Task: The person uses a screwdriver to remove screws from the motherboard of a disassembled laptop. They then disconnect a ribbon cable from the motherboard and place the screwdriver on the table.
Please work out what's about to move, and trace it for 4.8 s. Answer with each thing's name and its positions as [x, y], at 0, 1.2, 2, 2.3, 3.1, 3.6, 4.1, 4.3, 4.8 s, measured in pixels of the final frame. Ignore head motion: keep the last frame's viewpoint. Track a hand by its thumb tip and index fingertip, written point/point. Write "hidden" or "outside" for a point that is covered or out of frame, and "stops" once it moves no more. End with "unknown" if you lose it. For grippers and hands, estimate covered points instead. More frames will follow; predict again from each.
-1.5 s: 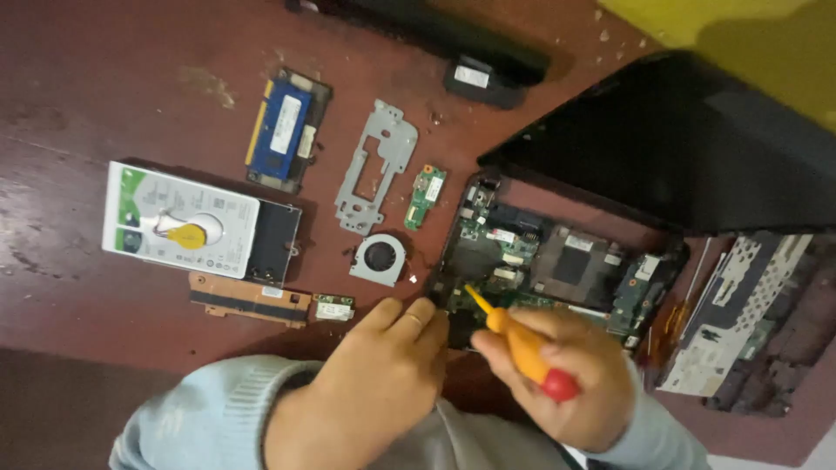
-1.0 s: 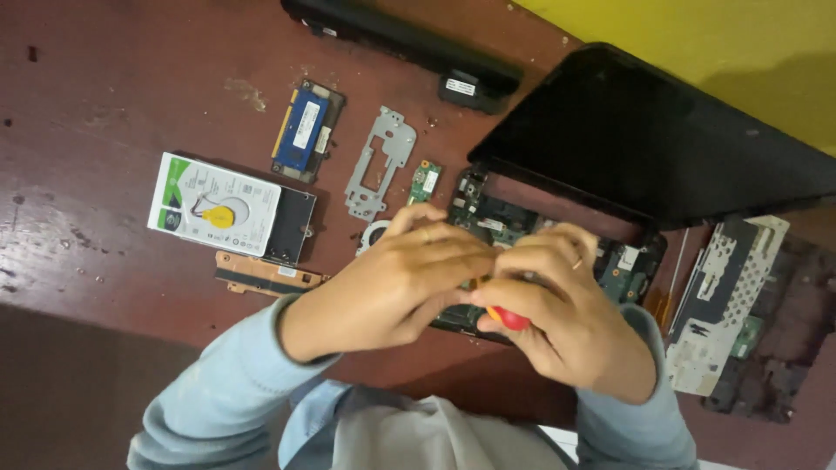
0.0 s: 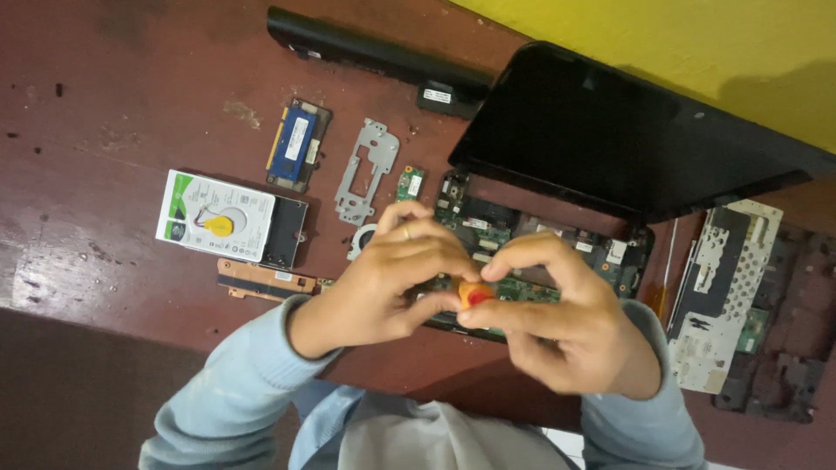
orange screwdriver with red cap: [473, 295] [482, 293] [478, 287] [481, 299] [478, 295] [472, 298] [506, 354] [492, 351] [484, 350]
left hand: [473, 311]/[477, 285] [469, 291]/[486, 235] [466, 288]/[482, 261] [461, 311]/[479, 281] [472, 303]/[481, 281] [422, 273]/[488, 252] [418, 270]/[409, 244] [413, 245]/[403, 255] [408, 240]/[414, 246]
right hand: [503, 315]/[466, 317] [468, 319]/[472, 268] [455, 309]/[483, 267] [429, 304]/[520, 316] [448, 349]/[507, 267] [453, 316]/[472, 284] [515, 375]/[531, 346] [514, 373]/[526, 348] [503, 372]/[502, 346]

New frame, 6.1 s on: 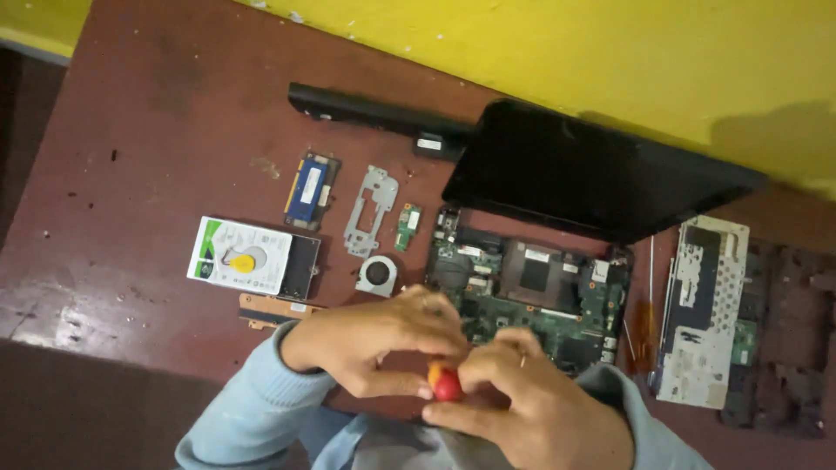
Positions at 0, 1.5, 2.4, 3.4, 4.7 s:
orange screwdriver with red cap: [440, 377] [451, 361] [454, 360] [465, 347] [605, 325]
left hand: [437, 395]/[455, 381] [451, 385]/[467, 350] [450, 379]/[455, 347] [461, 384]/[459, 326] [459, 328]/[460, 321]
right hand: [446, 428]/[458, 401] [465, 377]/[443, 365] [453, 387]/[454, 348] [456, 370]/[463, 334] [626, 329]/[634, 309]

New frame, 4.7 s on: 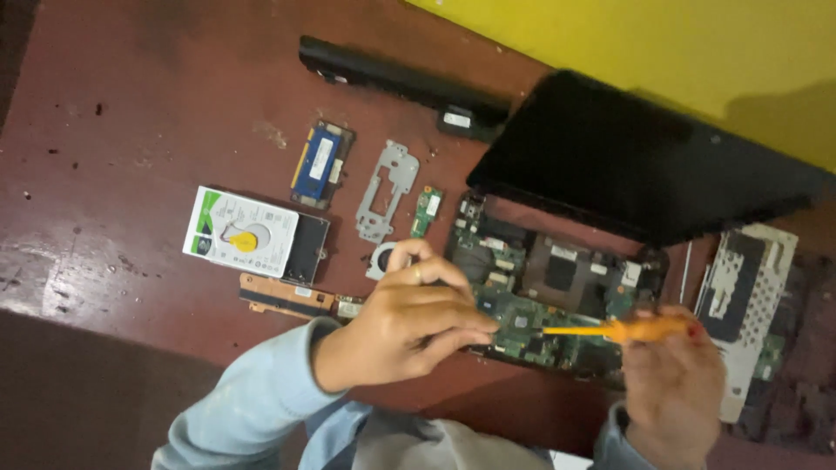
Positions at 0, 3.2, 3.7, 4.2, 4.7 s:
orange screwdriver with red cap: [634, 330] outside outside [665, 375] [635, 334]
left hand: [492, 339]/[493, 330] [445, 371]/[444, 356] [515, 385]/[529, 356] [482, 384]/[495, 365] [479, 382]/[487, 365]
right hand: [657, 338]/[667, 316] outside outside [666, 346]/[680, 326] [662, 309]/[666, 304]

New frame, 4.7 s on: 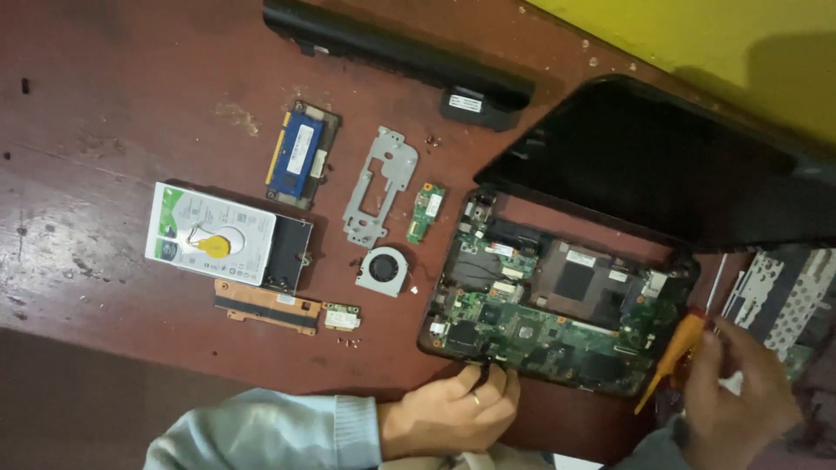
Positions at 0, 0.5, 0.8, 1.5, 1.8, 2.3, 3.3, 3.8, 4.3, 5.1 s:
left hand: [507, 406]/[514, 384] [511, 411]/[520, 388] [514, 412]/[521, 392] [517, 409]/[512, 395] [519, 405]/[522, 395] [512, 408]/[531, 391] [450, 333]/[446, 336] [446, 326]/[453, 342] [446, 334]/[440, 343] [478, 351]/[483, 318]
right hand: [715, 328]/[719, 321] [475, 315]/[477, 305] [476, 307]/[478, 293] [468, 299]/[470, 293] [465, 317]/[467, 322] [454, 324]/[461, 317] [653, 361]/[668, 360] [666, 366]/[683, 365] [689, 369]/[702, 368] [698, 343]/[700, 320]

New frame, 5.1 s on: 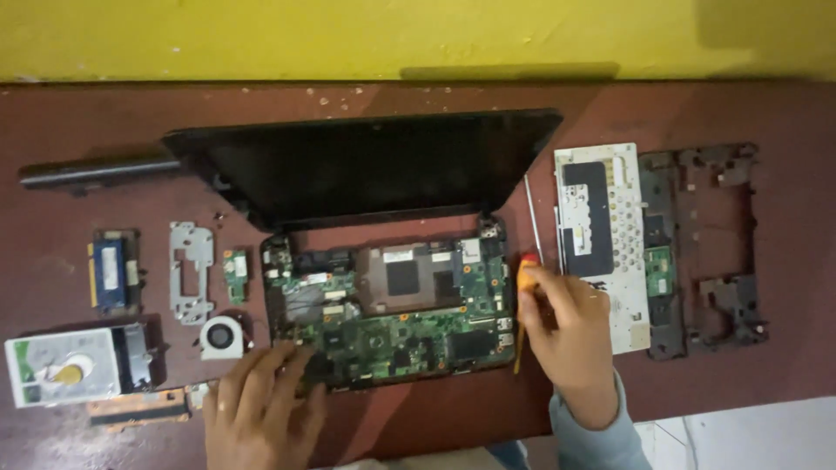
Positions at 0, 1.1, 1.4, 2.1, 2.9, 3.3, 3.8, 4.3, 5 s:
small clear-handled screwdriver: hidden [537, 345] [546, 359] [604, 370] [538, 273] [539, 265] stops
left hand: [316, 380]/[308, 349] [354, 385]/[336, 358] [412, 404]/[387, 357] [500, 316]/[531, 302] [528, 335]/[532, 295] [436, 392]/[435, 372] [386, 396]/[400, 380] [385, 394]/[397, 383] [382, 402]/[396, 387]
right hand: [526, 291]/[525, 270] [544, 369]/[554, 352] [545, 374]/[557, 361] [650, 406]/[685, 398] [536, 257]/[535, 239] [561, 276]/[558, 267] [527, 275]/[528, 256] [530, 273]/[531, 264] [548, 269]/[546, 248]

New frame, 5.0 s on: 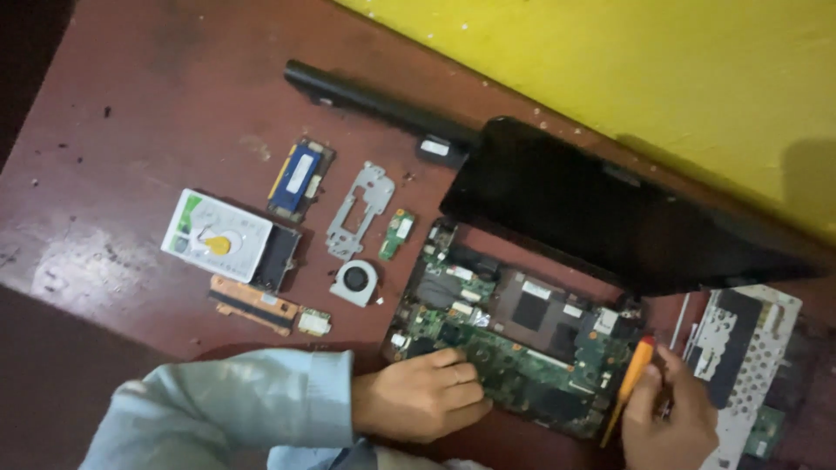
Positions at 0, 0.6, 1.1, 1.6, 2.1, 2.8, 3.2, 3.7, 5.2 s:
orange screwdriver with red cap: [632, 376] [632, 376] [632, 376] [632, 376] [632, 376] [629, 359] outside [503, 371] [429, 339]
left hand: [481, 410]/[489, 402] [479, 403]/[474, 403] [358, 268]/[352, 245] [342, 251]/[340, 245] [404, 357]/[414, 335] [404, 344]/[408, 328] [416, 357]/[417, 337] [411, 352]/[394, 349] [427, 344]/[453, 334]
right hand: [658, 368]/[661, 348] [649, 353]/[663, 338] [727, 386]/[740, 375] [444, 292]/[446, 271] [654, 389]/[660, 372] [617, 375]/[650, 350] [714, 454]/[747, 465] [478, 360]/[492, 359] [452, 352]/[415, 357]

